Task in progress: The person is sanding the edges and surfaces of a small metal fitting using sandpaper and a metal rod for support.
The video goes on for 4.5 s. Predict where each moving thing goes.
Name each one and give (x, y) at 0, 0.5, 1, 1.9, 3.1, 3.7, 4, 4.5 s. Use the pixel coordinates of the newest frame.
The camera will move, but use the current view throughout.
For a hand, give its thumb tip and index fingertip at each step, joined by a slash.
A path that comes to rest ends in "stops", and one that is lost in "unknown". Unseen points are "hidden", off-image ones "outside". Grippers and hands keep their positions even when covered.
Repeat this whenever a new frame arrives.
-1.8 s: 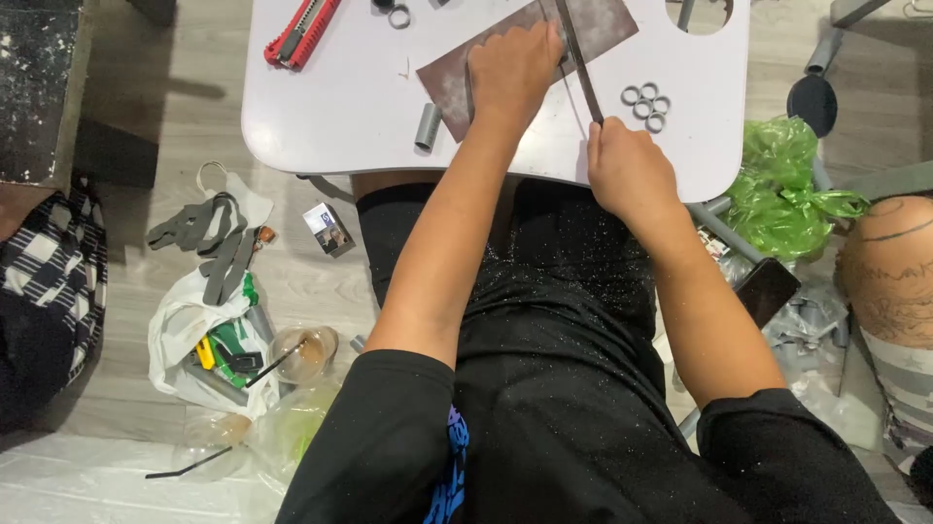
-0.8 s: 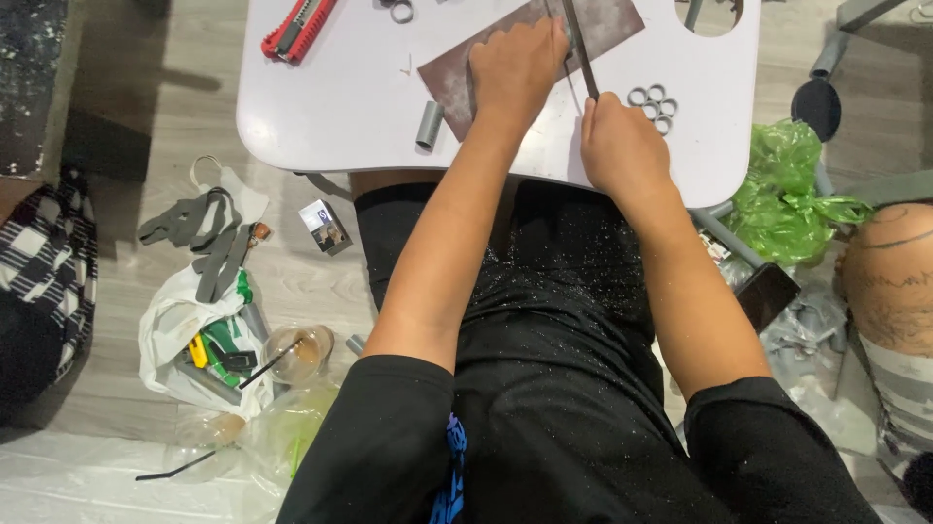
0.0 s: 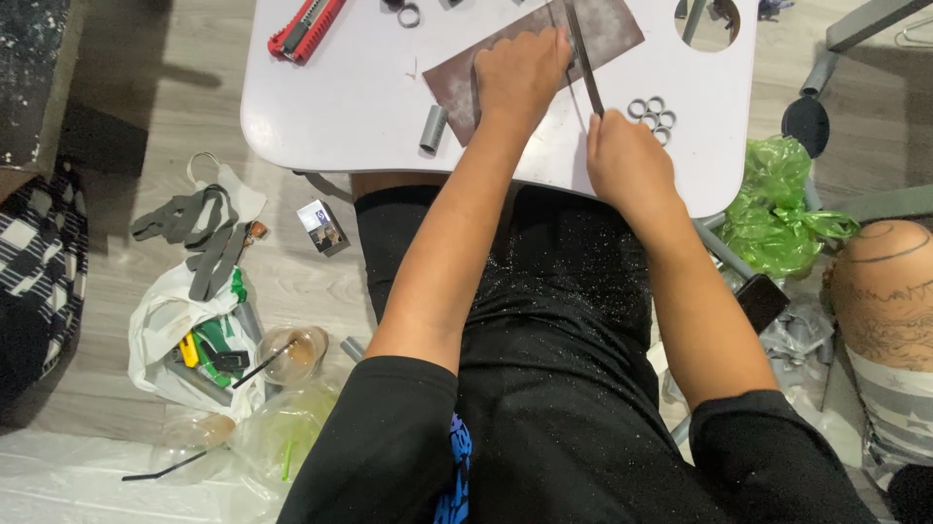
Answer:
hand saw with black taped handle: (585, 63) (584, 59) (582, 71) (586, 66) (584, 83) (582, 56) (585, 81) (584, 66)
left hand: (561, 30)/(541, 60) (560, 34)/(535, 70) (555, 26)/(532, 62) (553, 32)/(541, 58) (559, 36)/(537, 66) (559, 35)/(538, 68) (559, 35)/(535, 71) (555, 37)/(533, 78)
right hand: (595, 116)/(605, 142) (593, 111)/(602, 139) (592, 127)/(604, 154) (591, 107)/(599, 135) (591, 137)/(601, 164) (591, 115)/(598, 142) (593, 141)/(603, 168) (592, 125)/(601, 155)

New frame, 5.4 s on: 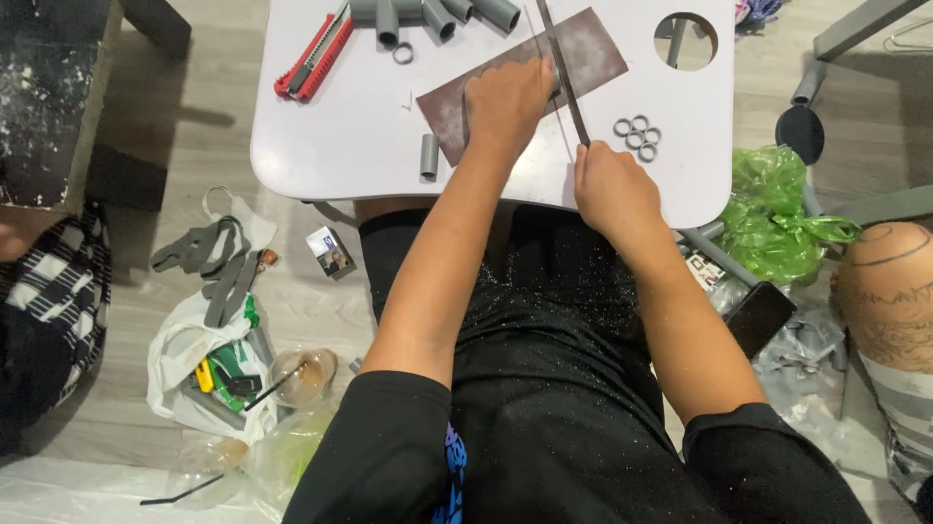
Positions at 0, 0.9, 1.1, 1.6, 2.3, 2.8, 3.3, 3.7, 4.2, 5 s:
hand saw with black taped handle: (570, 92) (571, 112) (574, 104) (575, 108) (575, 118) (571, 106) (573, 107) (569, 88) (571, 102) (569, 107)
left hand: (544, 62)/(526, 98) (546, 79)/(531, 105) (545, 58)/(525, 95) (544, 58)/(525, 91) (543, 59)/(525, 93) (541, 64)/(533, 72) (545, 61)/(531, 87) (545, 62)/(529, 86) (547, 61)/(528, 85) (518, 84)/(531, 93)
right hand: (582, 148)/(593, 176) (582, 168)/(594, 188) (585, 159)/(596, 184) (587, 160)/(598, 183) (585, 169)/(597, 195) (578, 154)/(589, 180) (581, 156)/(593, 181) (577, 132)/(587, 159) (579, 149)/(591, 173) (576, 155)/(591, 174)

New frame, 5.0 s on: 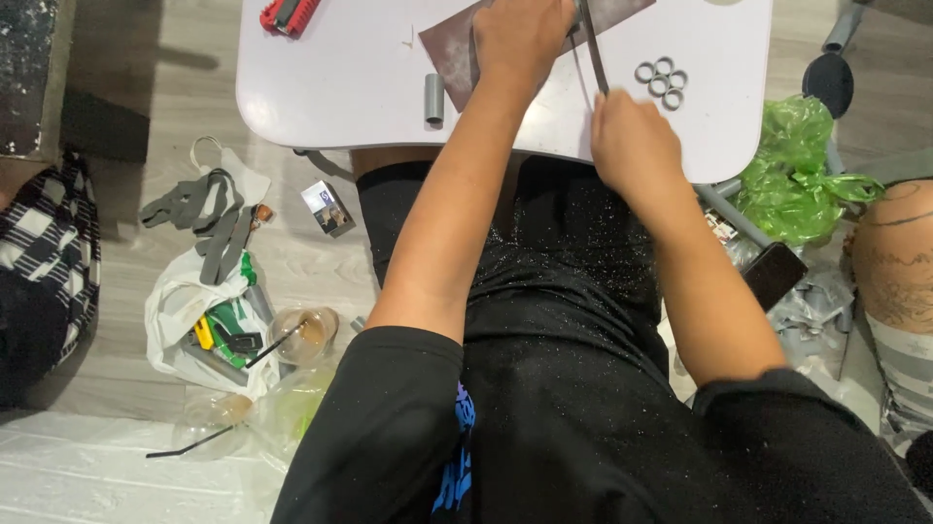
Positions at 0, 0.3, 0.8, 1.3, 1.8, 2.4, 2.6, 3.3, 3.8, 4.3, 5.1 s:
hand saw with black taped handle: (592, 44) (589, 22) (595, 23) outside (599, 12) (604, 48) stops
left hand: (533, 18)/(547, 29) (544, 14)/(550, 27) outside/(553, 32) outside/(552, 41) outside/(552, 32) outside/(552, 32) outside/(551, 32) outside/(557, 13) (552, 6)/(557, 19) outside/(556, 12) outside
right hand: (597, 100)/(611, 122) (596, 74)/(607, 100) (598, 79)/(608, 106) (621, 59)/(627, 96) (607, 68)/(612, 103) (609, 106)/(620, 136) (608, 96)/(618, 126) stops

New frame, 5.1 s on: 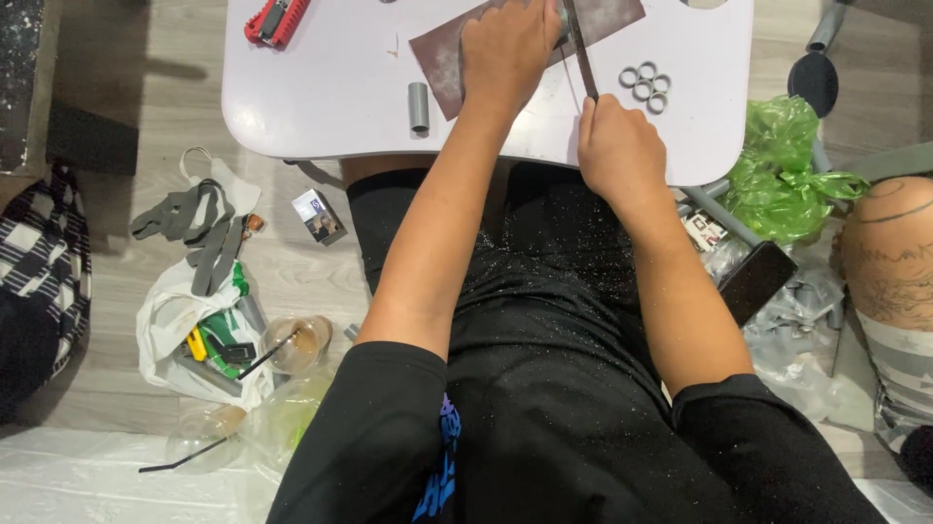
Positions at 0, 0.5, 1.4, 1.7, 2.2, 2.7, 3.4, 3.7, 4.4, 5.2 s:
wide gray pipe piece: (560, 26) (561, 19) outside (559, 3) (551, 18) (559, 12) (560, 13) (568, 11) (568, 5) (552, 9)
cluster of joined gray rings: (644, 86) (644, 86) (644, 86) (649, 79) (659, 67) (664, 67) (664, 70) (661, 71) stops
left hand: (549, 1)/(533, 3) (546, 0)/(538, 19) (558, 7)/outside (564, 22)/outside (555, 35)/(565, 2) (573, 36)/outside (569, 32)/(559, 4) (569, 34)/outside (571, 34)/outside (573, 23)/outside
right hand: (590, 102)/(601, 128) (592, 103)/(605, 128) (591, 92)/(622, 89) (647, 82)/(649, 64) (653, 65)/(653, 54) (659, 66)/(656, 58) (656, 68)/(657, 59) (652, 73)/(649, 63) (643, 77)/(648, 65) (644, 80)/(648, 61)

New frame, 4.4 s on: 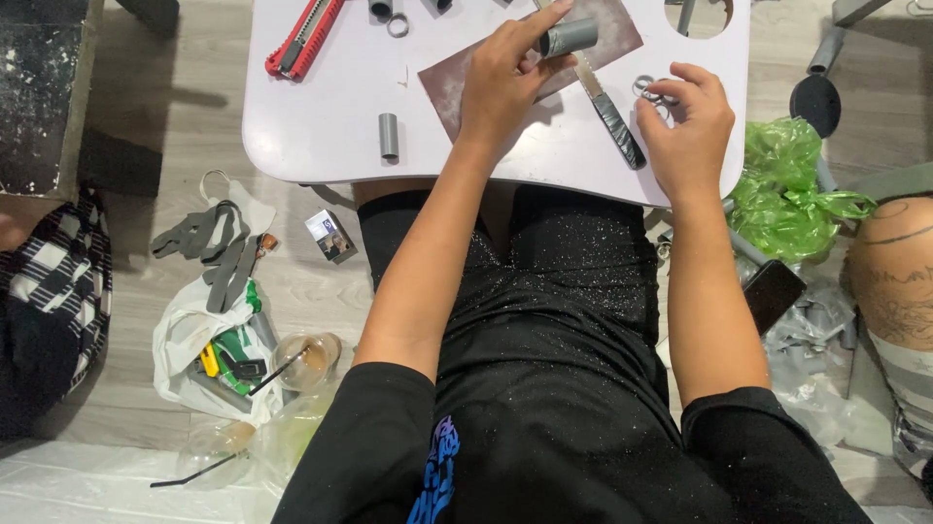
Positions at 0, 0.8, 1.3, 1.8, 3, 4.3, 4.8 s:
wide gray pipe piece: (569, 36) (551, 42) (555, 50) (543, 35) (536, 40) hidden hidden
cluster of joined gray rings: (656, 95) (654, 97) (636, 69) (628, 47) (621, 40) (612, 45) (612, 52)
left hand: (573, 63)/(560, 5) (574, 52)/(557, 14) (580, 65)/(569, 30) (557, 44)/(550, 15) (546, 55)/outside unknown
right hand: (643, 102)/(648, 91) (644, 105)/(647, 87) (649, 47)/(645, 46) (637, 47)/(645, 53) (631, 51)/(638, 50) (625, 55)/(633, 54) (624, 59)/(630, 58)

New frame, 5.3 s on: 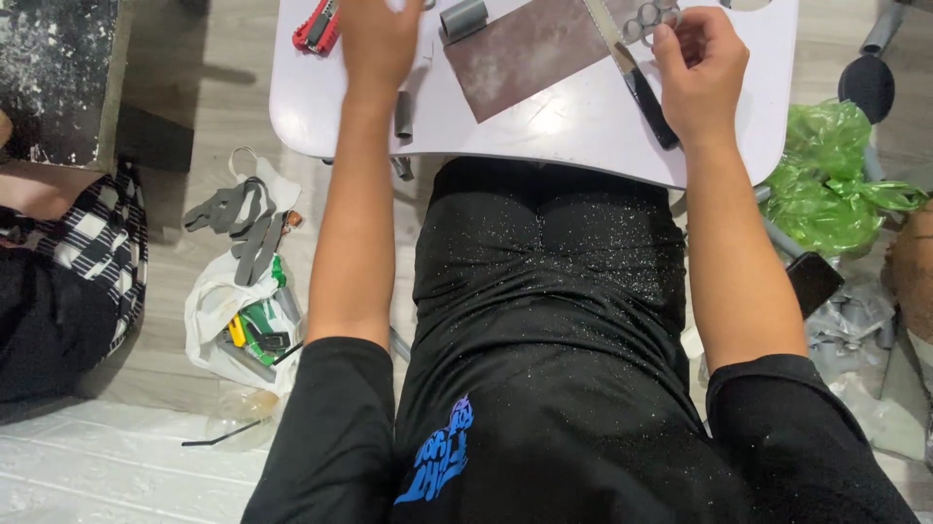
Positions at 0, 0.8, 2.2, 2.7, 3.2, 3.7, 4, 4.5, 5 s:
narrow gray pipe piece: (404, 114) hidden hidden outside (498, 2) outside outside outside outside
left hand: (431, 28)/outside (507, 17)/outside outside outside (507, 21)/outside (507, 1)/outside outside outside (510, 7)/outside

